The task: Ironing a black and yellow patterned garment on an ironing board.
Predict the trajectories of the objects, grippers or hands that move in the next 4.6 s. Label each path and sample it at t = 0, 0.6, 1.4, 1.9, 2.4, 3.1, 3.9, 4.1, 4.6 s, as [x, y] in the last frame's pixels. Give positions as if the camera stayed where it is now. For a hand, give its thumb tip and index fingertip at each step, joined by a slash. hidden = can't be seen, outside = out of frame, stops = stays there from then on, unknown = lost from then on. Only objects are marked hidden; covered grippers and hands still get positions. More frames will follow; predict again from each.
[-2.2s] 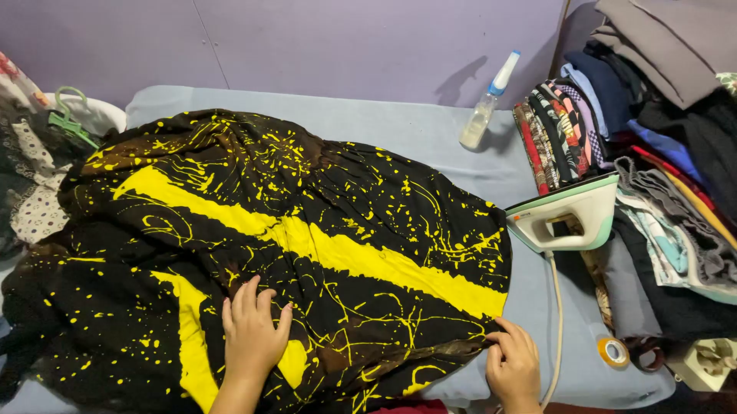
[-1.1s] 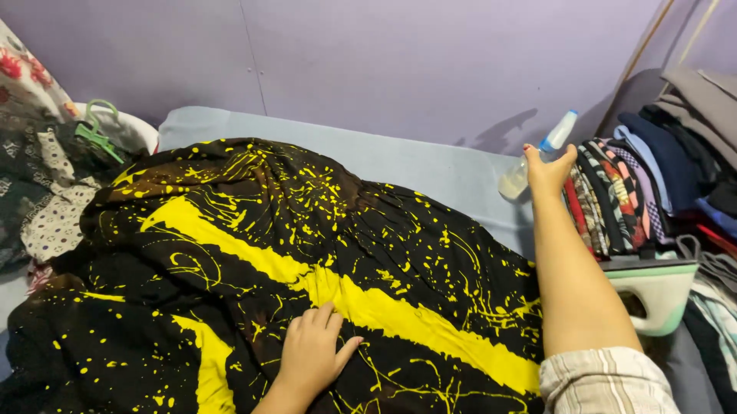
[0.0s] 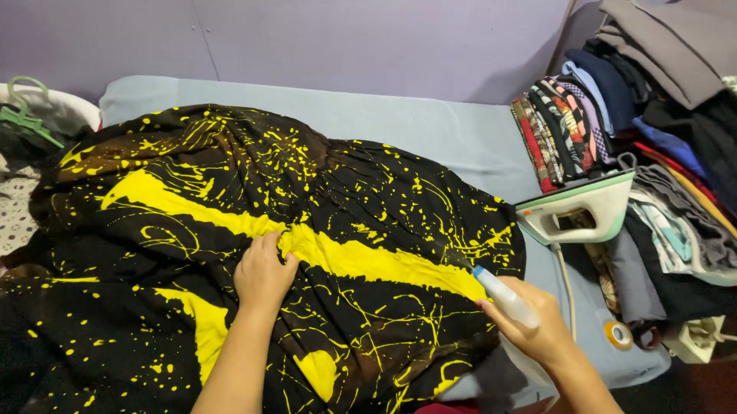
black and yellow patterned garment: [288, 255] [288, 255] [288, 255] [288, 255] [288, 255] [276, 253] [269, 255] [271, 258] [281, 260]
clear spray bottle with blue and white nozzle: [514, 331] [574, 321] [489, 114] stops
white and mint green iron: [578, 212] [578, 212] [578, 212] [578, 212] [586, 221] [559, 330] [553, 267] [543, 263] [513, 232]
left hand: [289, 253]/[276, 235] [286, 248]/[276, 231] [283, 252]/[274, 236] [431, 313]/[410, 291] [503, 369]/[496, 350] [525, 231]/[527, 225] [414, 172]/[419, 169] [403, 166]/[402, 160] [396, 182]/[388, 162]
right hand: [483, 304]/[490, 283] [561, 299]/[570, 279] [487, 94]/[509, 81] [560, 290]/[581, 283] [603, 236]/[620, 230] [569, 324]/[582, 305] [561, 246]/[580, 243] [550, 249]/[559, 232] [521, 213]/[534, 209]

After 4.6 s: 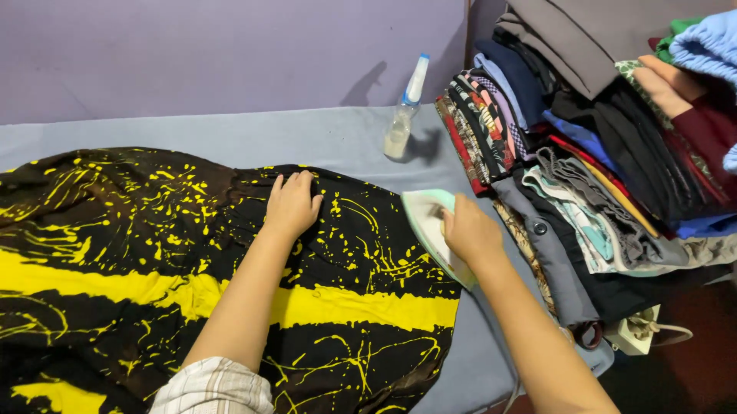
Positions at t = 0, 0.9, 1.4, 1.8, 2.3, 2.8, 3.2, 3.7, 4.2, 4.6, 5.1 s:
white and mint green iron: [441, 233] [309, 247] [397, 268] [298, 215] [354, 230] [305, 211] [317, 220] [280, 227] [344, 277] [278, 240] [366, 286]
left hand: [320, 197]/[309, 177] [214, 236]/[202, 224] [216, 233]/[202, 236] [214, 236]/[199, 236] [218, 217]/[201, 224] [229, 181]/[223, 191] [225, 183]/[216, 191] [217, 208]/[208, 216] [228, 211]/[212, 216] [221, 202]/[213, 209] [220, 208]/[211, 215]
right hand: [445, 213]/[458, 207] [300, 232]/[312, 218] [398, 248]/[411, 229] [289, 196]/[303, 186] [352, 211]/[365, 200] [302, 196]/[311, 183] [312, 205]/[321, 190] [275, 214]/[285, 200] [345, 263]/[350, 245] [269, 227]/[280, 213] [370, 272]/[377, 251]

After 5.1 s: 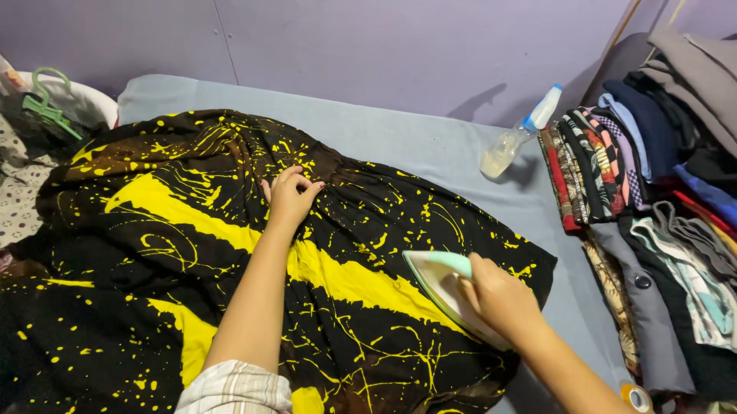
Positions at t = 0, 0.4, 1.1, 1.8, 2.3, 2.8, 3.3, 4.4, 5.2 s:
black and yellow patterned garment: [290, 267] [290, 267] [290, 267] [290, 267] [290, 267] [290, 267] [285, 265] [291, 271] [279, 282]
white and mint green iron: [457, 293] [408, 264] [513, 325] [354, 244] [487, 304] [482, 335] [513, 265] [465, 290] [574, 182]
left hand: [319, 184]/[309, 189] [299, 204]/[290, 206] [287, 201]/[276, 202] [278, 242]/[269, 235] [275, 238]/[269, 231] [315, 248]/[298, 232] [448, 407]/[447, 400] outside [368, 367]/[367, 357]
right hand: [462, 280]/[474, 262] [408, 248]/[420, 231] [523, 309]/[536, 286] [350, 220]/[362, 214] [493, 281]/[509, 270] [476, 310]/[488, 299] [516, 237]/[534, 235] [448, 258]/[473, 254] [578, 187]/[603, 182]

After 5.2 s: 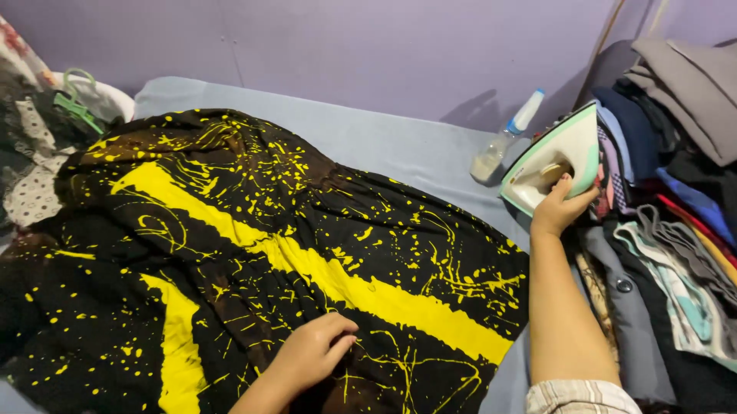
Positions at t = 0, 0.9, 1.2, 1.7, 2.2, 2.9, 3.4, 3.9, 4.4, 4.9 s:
black and yellow patterned garment: [271, 259] [280, 254] [267, 196] [247, 205] [239, 219] [277, 262] [284, 256] [295, 249] [286, 235] [280, 252]
left hand: [352, 339]/[352, 331] [298, 154]/[300, 147] [241, 52]/[233, 44] [207, 181]/[173, 148] [100, 262]/[90, 256] outside [240, 205]/[233, 174] [237, 142]/[237, 141] [236, 150]/[212, 132] [139, 271]/[94, 280]
right hand: [566, 175]/[590, 171] [495, 252]/[496, 244] [496, 135]/[491, 134] [401, 224]/[398, 204] [412, 234]/[404, 226] [542, 275]/[541, 269] [512, 281]/[505, 275] [430, 156]/[429, 143] [429, 137]/[436, 111] [487, 306]/[521, 282]

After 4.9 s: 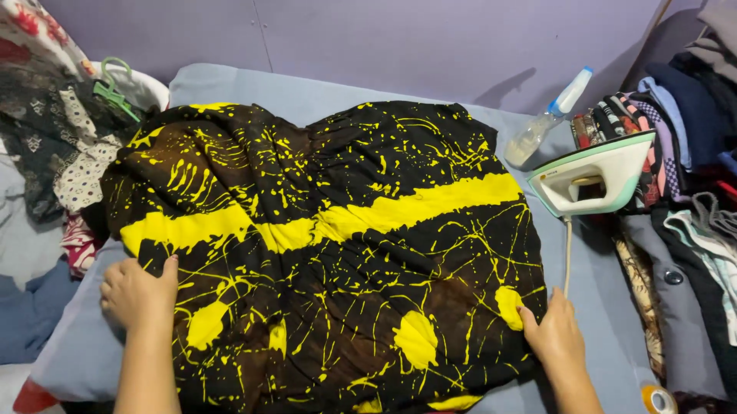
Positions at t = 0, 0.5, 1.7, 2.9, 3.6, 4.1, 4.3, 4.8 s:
black and yellow patterned garment: [317, 247] [310, 254] [305, 259] [305, 259] [305, 259] [305, 259] [305, 259] [299, 265]
clear spray bottle with blue and white nozzle: [544, 124] [544, 124] [544, 124] [524, 350] [572, 214] [541, 98] [544, 89] [544, 89]
left hand: [174, 261]/[130, 267] [61, 284]/[48, 284] [322, 233]/[301, 205] [269, 217]/[242, 202] [281, 219]/[266, 206] [277, 220]/[263, 207] stops
right hand: [522, 308]/[559, 285] [553, 299]/[554, 294] [534, 166]/[559, 150] [487, 339]/[494, 307] [567, 201]/[584, 182] [547, 81]/[583, 61] [521, 87]/[524, 74] [500, 107]/[511, 94]

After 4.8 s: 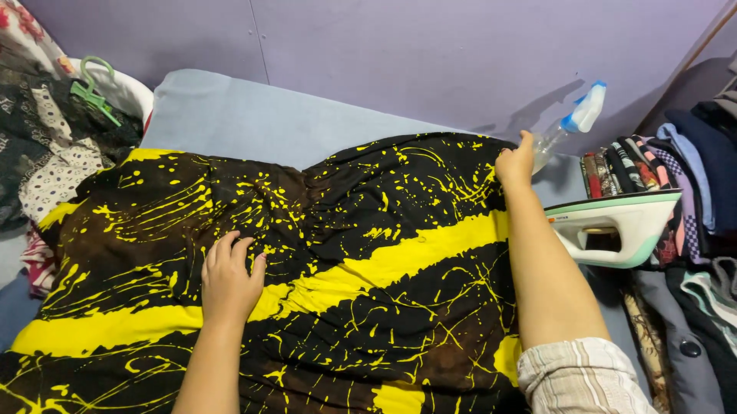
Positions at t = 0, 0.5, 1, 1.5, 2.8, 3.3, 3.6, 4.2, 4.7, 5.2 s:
white and mint green iron: [613, 230] [613, 230] [606, 226] [526, 317] [388, 260] [511, 262] [369, 252] [515, 262] [378, 293] [505, 301]
left hand: [262, 255]/[249, 240] [264, 253]/[251, 237] [269, 253]/[249, 236] [249, 248]/[242, 252] [238, 219]/[231, 230] [239, 219]/[232, 230] [238, 219]/[232, 230] [241, 221]/[233, 226] [242, 252]/[232, 255] [241, 253]/[231, 254]
right hand: [510, 145]/[522, 132] [520, 300]/[532, 278] [588, 244]/[612, 234] [535, 289]/[542, 265] [374, 238]/[398, 232] [512, 244]/[536, 236] [365, 237]/[387, 224] [516, 235]/[545, 236] [367, 274]/[390, 259] [503, 272]/[530, 270]

